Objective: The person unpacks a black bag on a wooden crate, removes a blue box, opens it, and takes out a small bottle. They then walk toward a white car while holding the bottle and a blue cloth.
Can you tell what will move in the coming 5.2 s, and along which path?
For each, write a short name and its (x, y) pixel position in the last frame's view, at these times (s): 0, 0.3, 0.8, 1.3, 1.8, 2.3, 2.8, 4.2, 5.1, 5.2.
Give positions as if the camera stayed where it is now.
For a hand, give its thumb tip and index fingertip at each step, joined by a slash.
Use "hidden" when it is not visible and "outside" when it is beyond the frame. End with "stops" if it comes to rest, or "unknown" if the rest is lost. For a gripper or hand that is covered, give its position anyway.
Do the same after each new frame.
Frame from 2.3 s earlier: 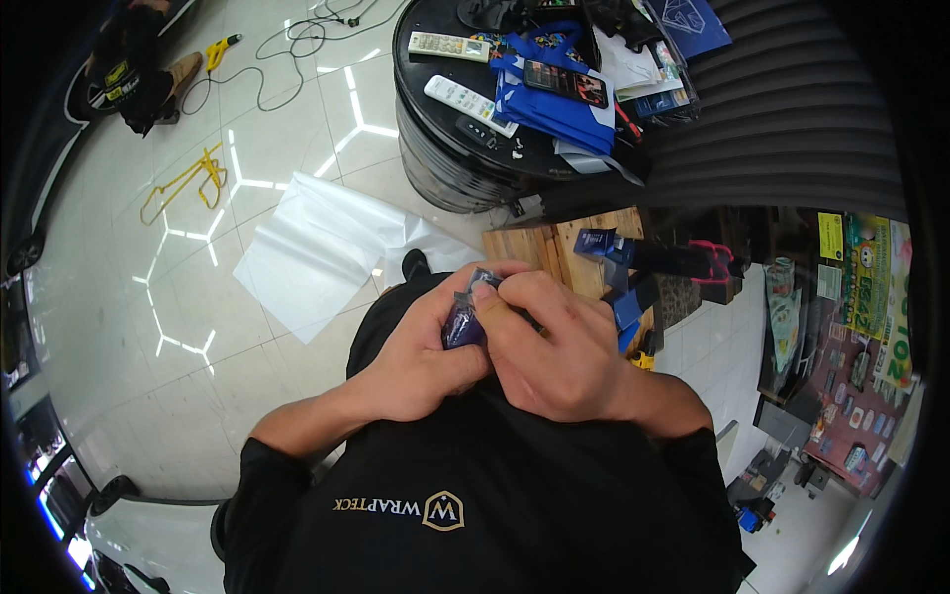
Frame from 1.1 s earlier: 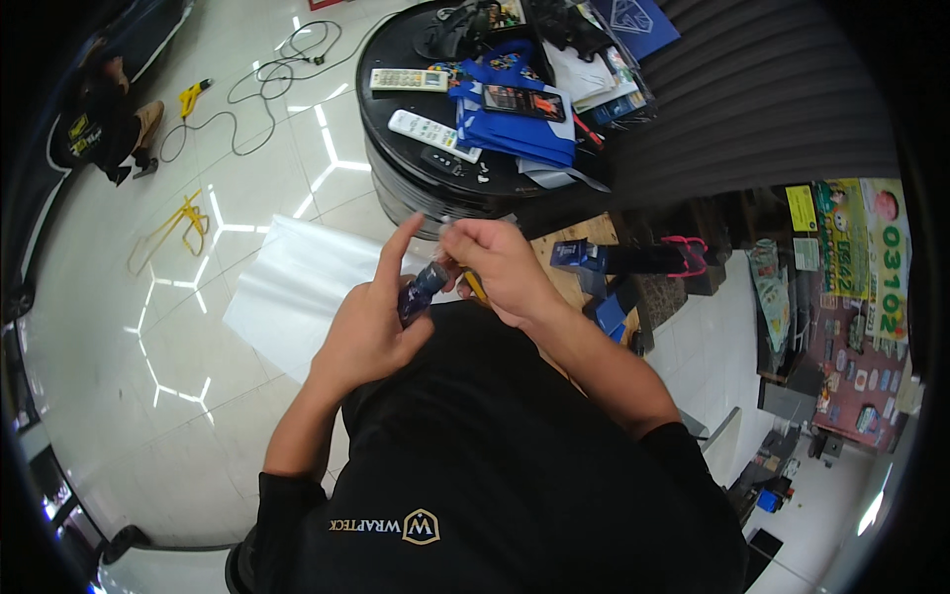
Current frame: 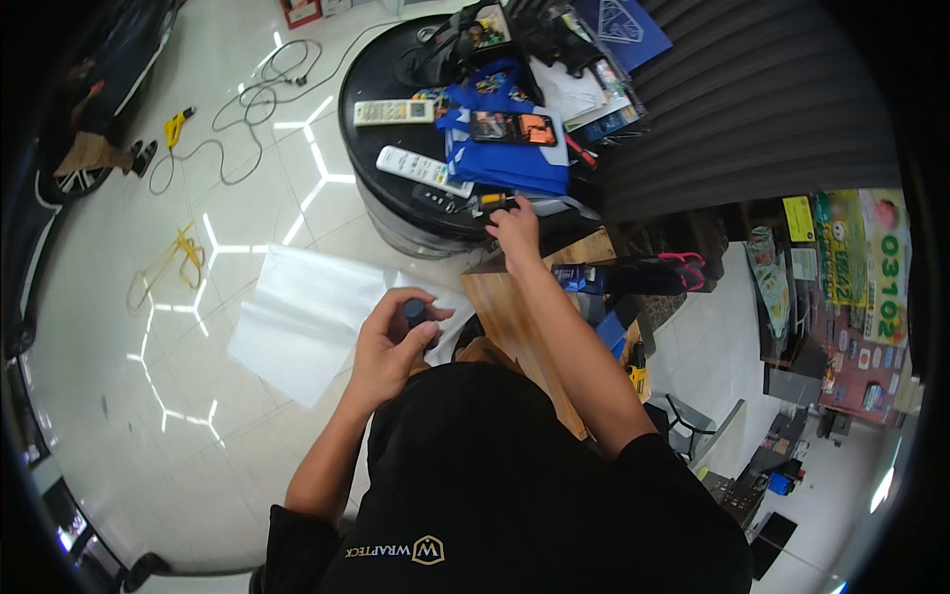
small purple glass bottle: (417, 319) (440, 313) (536, 432) (637, 496) (588, 395) (601, 422) (560, 434) outside outside outside
blue applicator sponge block: (617, 349) (617, 349) (617, 349) (617, 349) (617, 349) (617, 349) (618, 348) (313, 544) outside (221, 581)
black bottle cap: (414, 309) (414, 312) (499, 345) (553, 365) (587, 378) (603, 408) (568, 420) (285, 587) outside outside
left hand: (438, 325)/(432, 300) (461, 338)/(428, 291) (532, 457)/(513, 427) (668, 488)/(633, 505) (587, 425)/(553, 392) (596, 452)/(612, 400) (571, 459)/(554, 410) outside/(278, 587) outside outside
right hand: (496, 215)/(517, 198) (475, 321)/(447, 321) (562, 440)/(527, 437) (622, 510)/(622, 487) (586, 413)/(581, 393) (602, 430)/(586, 426) (605, 360)/(610, 353) (309, 556)/(299, 544) outside outside/(231, 587)

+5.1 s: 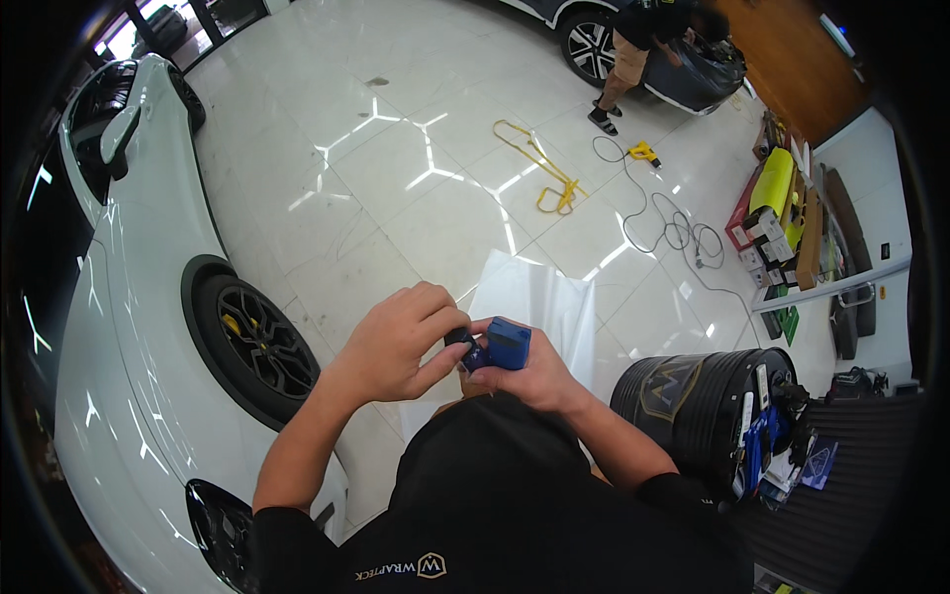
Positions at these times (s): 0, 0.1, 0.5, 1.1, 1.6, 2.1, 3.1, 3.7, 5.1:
small purple glass bottle: (473, 356) (465, 328) (414, 220) (366, 116) (325, 70) (300, 43) (247, 26) (243, 20) (213, 7)
blue applicator sponge block: (508, 343) (496, 310) (454, 179) (379, 97) (313, 71) (307, 29) (249, 20) (242, 15) (216, 2)
black bottle cap: (457, 337) (452, 311) (400, 204) (353, 102) (317, 64) (296, 43) (252, 27) (240, 23) hidden
left hand: (459, 357)/(462, 329) (451, 320)/(449, 306) (430, 180)/(414, 182) (361, 99)/(349, 104) (311, 75)/(303, 90) (285, 33)/(300, 18) (243, 27)/(242, 27) (239, 18)/(236, 28) (213, 6)/(212, 8)
right hand: (470, 375)/(465, 344) (460, 343)/(460, 321) (427, 206)/(433, 198) (361, 127)/(364, 116) (318, 88)/(316, 75) (295, 48)/(300, 40) (246, 32)/(247, 27) (247, 23)/(242, 15) (215, 7)/(215, 8)

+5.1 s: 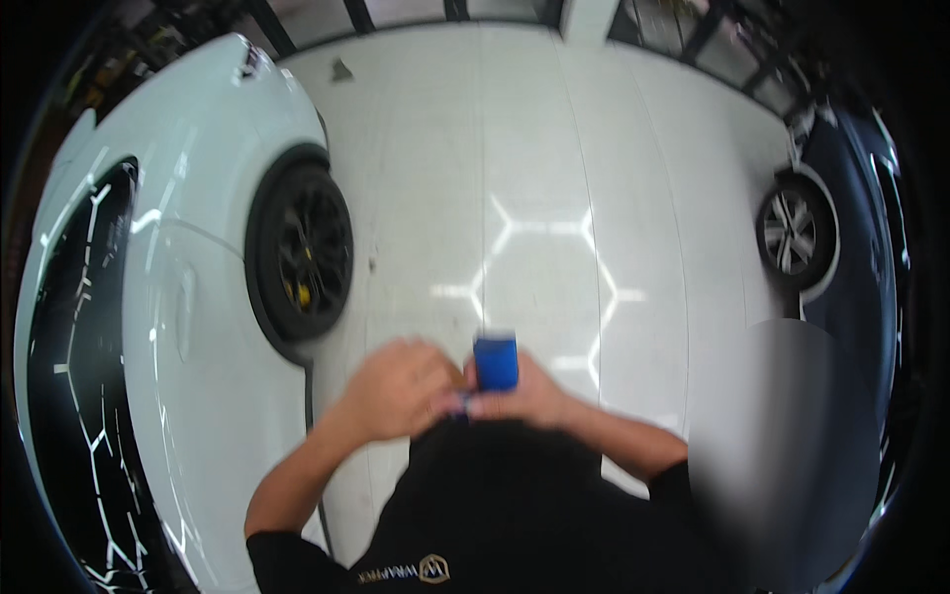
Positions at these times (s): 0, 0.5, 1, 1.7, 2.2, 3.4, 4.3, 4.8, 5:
small purple glass bottle: (462, 402) (386, 77) outside hidden hidden (176, 62) (132, 114) (112, 145) (105, 160)
blue applicator sponge block: (496, 362) (437, 74) (387, 6) outside outside (172, 65) (123, 117) (106, 148) (103, 164)
black bottle cap: hidden hidden hidden hidden hidden (178, 107) (140, 147) (123, 174) (122, 185)
left hand: (465, 402)/(450, 380) (379, 81)/(352, 75) outside outside outside (171, 59)/(173, 64) (125, 111)/(126, 115) (103, 149)/(107, 150) (100, 167)/(103, 169)
right hand: (469, 402)/(472, 383) (429, 67)/(431, 88) (410, 2)/(398, 12) outside outside (177, 64)/(178, 63) (132, 115)/(133, 114) (109, 150)/(111, 146) (105, 164)/(106, 161)

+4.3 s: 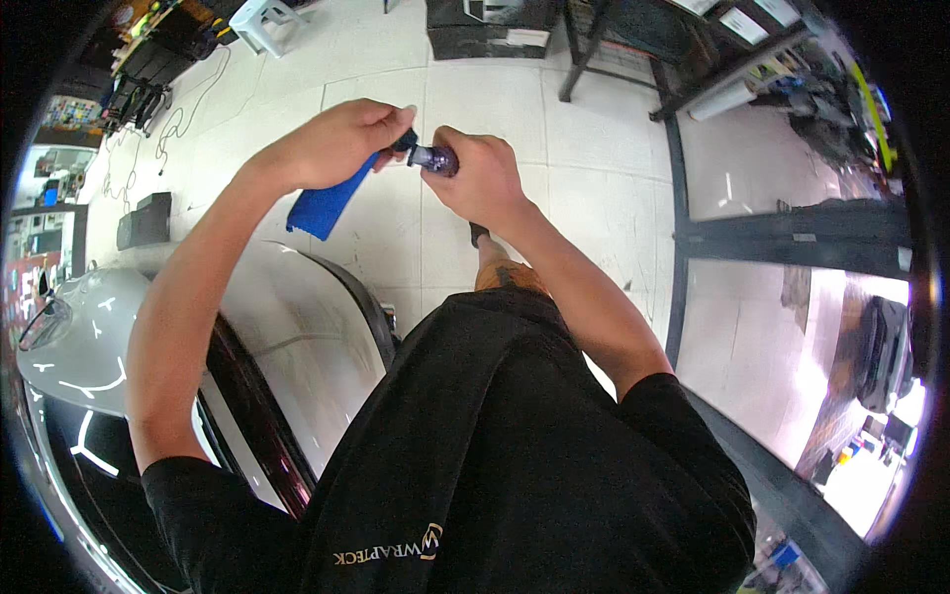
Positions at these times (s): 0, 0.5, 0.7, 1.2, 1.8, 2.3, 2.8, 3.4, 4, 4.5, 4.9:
small purple glass bottle: (436, 159) (354, 18) (327, 4) outside outside outside outside outside (149, 41) (113, 96) (96, 131)
blue applicator sponge block: (330, 198) (274, 64) (257, 70) (221, 23) (190, 31) (180, 14) (175, 13) (157, 43) (147, 43) (116, 91) (100, 123)
black bottle cap: (404, 141) (333, 95) (317, 100) (287, 42) (210, 55) (222, 17) outside outside hidden hidden hidden
left hand: (417, 115)/(392, 154) (290, 18)/(310, 30) (262, 39)/(280, 42) (227, 3)/(239, 1) (192, 23)/(189, 27) (183, 6)/(180, 7) (181, 6)/(178, 6) (157, 43)/(156, 46) (147, 40)/(143, 45) (114, 92)/(110, 99) (96, 129)/(95, 135)
right hand: (427, 166)/(440, 157) (326, 28)/(346, 23) (308, 18)/(324, 12) outside (215, 0)/outside (183, 4)/(184, 2) outside outside (148, 46)/(147, 47) (115, 96)/(110, 102) (101, 122)/(103, 127)

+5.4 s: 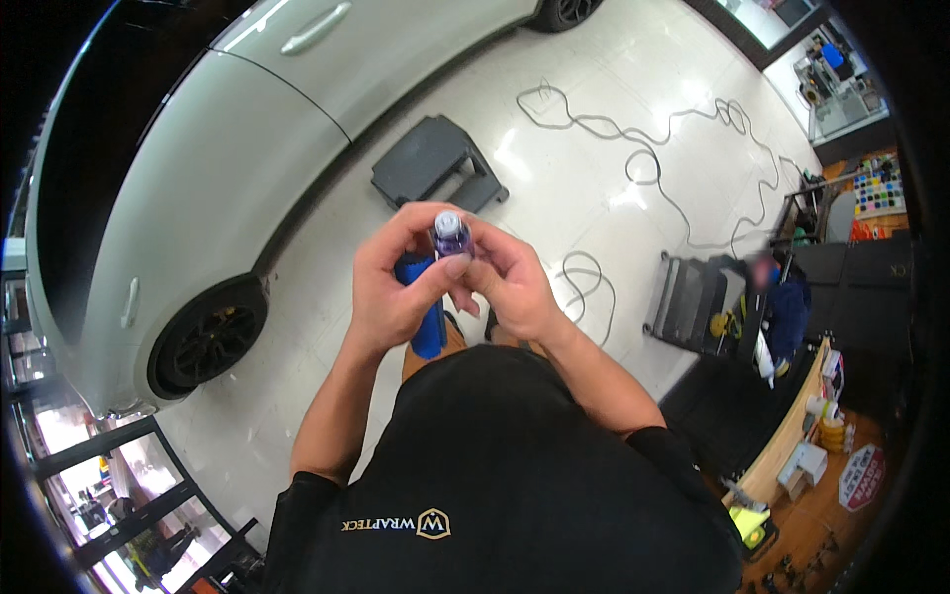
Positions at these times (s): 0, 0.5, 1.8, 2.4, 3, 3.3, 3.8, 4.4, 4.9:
small purple glass bottle: (451, 239) (505, 153) (478, 126) (473, 146) (472, 144) (470, 138) (468, 138) (457, 138) (461, 141)
blue applicator sponge block: (425, 312) (490, 225) (436, 169) (416, 174) (426, 180) (424, 166) (436, 204) (410, 184) (403, 235)
left hand: (466, 260)/(466, 222) (536, 168)/(529, 153) (464, 118)/(454, 99) (454, 148)/(446, 136) (467, 155)/(443, 135) (467, 152)/(450, 134) (463, 143)/(449, 138) (442, 154)/(436, 145) (428, 149)/(443, 170)
right hand: (462, 262)/(441, 245) (527, 185)/(502, 172) (483, 152)/(487, 125) (476, 171)/(483, 145) (485, 169)/(482, 148) (477, 169)/(482, 144) (469, 168)/(481, 145) (466, 169)/(473, 143) (461, 169)/(475, 134)

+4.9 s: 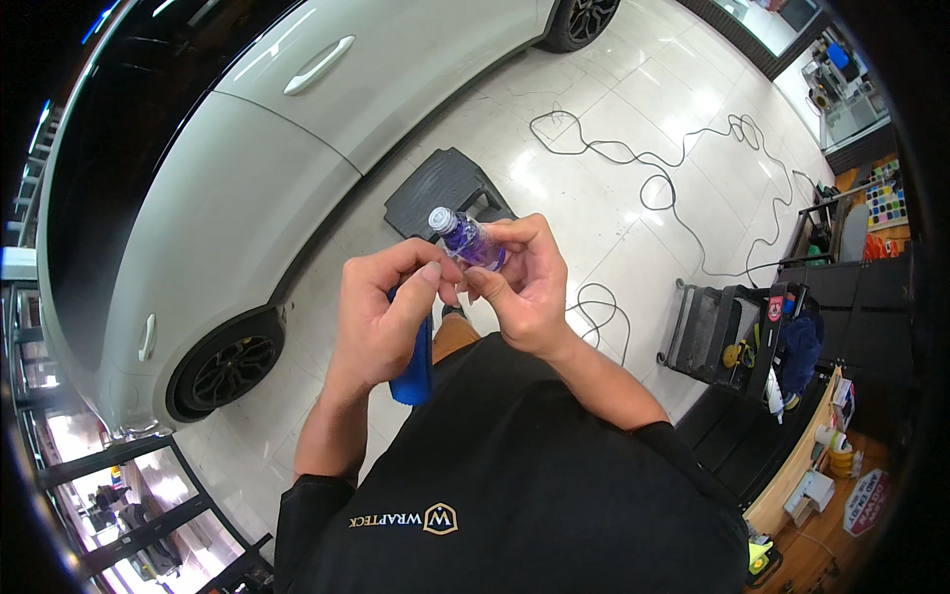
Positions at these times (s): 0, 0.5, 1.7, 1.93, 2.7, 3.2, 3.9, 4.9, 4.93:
small purple glass bottle: (471, 242) (465, 246) (411, 212) (379, 178) (302, 107) (309, 19) outside hidden hidden
blue applicator sponge block: (413, 356) (388, 347) (339, 303) (317, 267) (277, 150) (278, 46) (213, 4) hidden hidden
left hand: (434, 267)/(451, 281) (432, 263)/(449, 282) (380, 217)/(389, 246) (351, 189)/(346, 215) (283, 96)/(295, 86) (301, 25)/(293, 20) outside unknown
right hand: (470, 274)/(485, 234) (461, 273)/(483, 233) (415, 235)/(431, 201) (376, 205)/(389, 167) (310, 120)/(322, 110) (308, 19)/(308, 28) outside unknown

